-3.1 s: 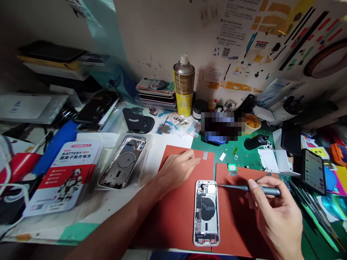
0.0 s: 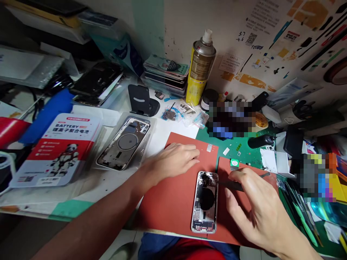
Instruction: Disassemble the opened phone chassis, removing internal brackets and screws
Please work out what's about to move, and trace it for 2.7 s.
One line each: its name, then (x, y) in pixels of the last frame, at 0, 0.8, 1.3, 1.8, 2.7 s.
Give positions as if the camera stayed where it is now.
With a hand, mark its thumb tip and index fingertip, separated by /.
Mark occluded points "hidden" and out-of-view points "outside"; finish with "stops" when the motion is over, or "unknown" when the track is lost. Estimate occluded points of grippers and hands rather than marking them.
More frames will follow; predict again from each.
dark gray screwdriver: (230, 185) (230, 187) (244, 173) (239, 169) (271, 206)
left hand: (196, 160)/(192, 162) (196, 160)/(192, 162) (201, 161)/(203, 163) (201, 156)/(203, 161) (200, 146)/(204, 152)
right hand: (231, 190)/(228, 187) (228, 191)/(226, 181) (249, 170)/(253, 169) (242, 166)/(246, 166) (277, 206)/(280, 203)

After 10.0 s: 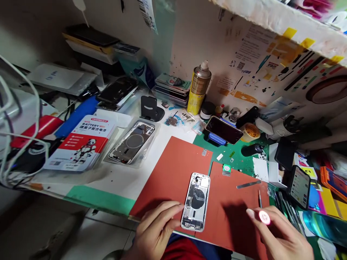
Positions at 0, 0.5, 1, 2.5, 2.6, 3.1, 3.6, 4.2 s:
silver screwdriver with red cap: (261, 216) (231, 185) (223, 181) (217, 176) stops
left hand: (176, 220)/(185, 210) (191, 223)/(190, 198) (193, 229)/(190, 196) stops
right hand: (250, 211)/(254, 220) (236, 187)/(238, 180) (227, 181)/(226, 177) (219, 177)/(216, 178) (219, 177)/(216, 178) (220, 178)/(215, 179) (216, 178)/(214, 178) (217, 178)/(215, 179)

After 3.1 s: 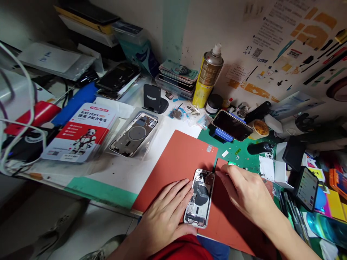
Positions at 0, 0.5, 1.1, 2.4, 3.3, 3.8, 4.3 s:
silver screwdriver with red cap: (221, 172) (223, 173) (223, 175) (227, 178) (240, 201) (242, 201) (244, 211)
left hand: (196, 226)/(194, 193) (195, 227)/(194, 192) (195, 227)/(195, 192) (196, 227)/(194, 192) (207, 196)/(213, 202) (206, 178)/(204, 190) (208, 149)/(203, 147)
right hand: (227, 176)/(221, 177) (224, 176)/(221, 176) (224, 177)/(222, 177) (230, 177)/(228, 176) (245, 194)/(240, 194) (247, 194)/(239, 193) (249, 208)/(243, 205)

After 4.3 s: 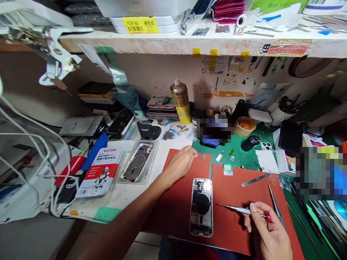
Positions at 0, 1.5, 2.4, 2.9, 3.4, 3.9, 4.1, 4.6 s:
silver screwdriver with red cap: (245, 211) (263, 205) (262, 221) stops
small square metal bracket: (207, 186) (207, 186) (207, 186) (207, 186) (205, 186) (204, 185) (205, 184) (193, 152)
left hand: (201, 158)/(197, 158) (178, 208)/(181, 203) (189, 226)/(193, 217) (195, 229)/(194, 218) (196, 232)/(194, 219) stops
right hand: (250, 207)/(249, 206) (261, 219)/(260, 213) (235, 207)/(230, 202) (214, 196)/(207, 187) (208, 189)/(202, 189) (206, 188)/(203, 192) (204, 191)/(203, 194) (195, 161)/(189, 152)

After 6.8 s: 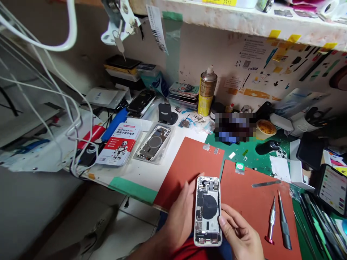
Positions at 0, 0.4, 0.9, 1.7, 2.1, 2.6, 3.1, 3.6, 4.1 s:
white opened phone chassis: (207, 211) (209, 220) (212, 222) stops
left hand: (186, 181)/(204, 175) (201, 191)/(210, 181) (205, 195)/(214, 184) (208, 197)/(214, 185) (209, 197)/(215, 184) stops
right hand: (221, 217)/(216, 206) (221, 211)/(214, 206) (222, 207)/(213, 204) (222, 211)/(215, 204) (223, 209)/(216, 204) (220, 210)/(216, 204) stops

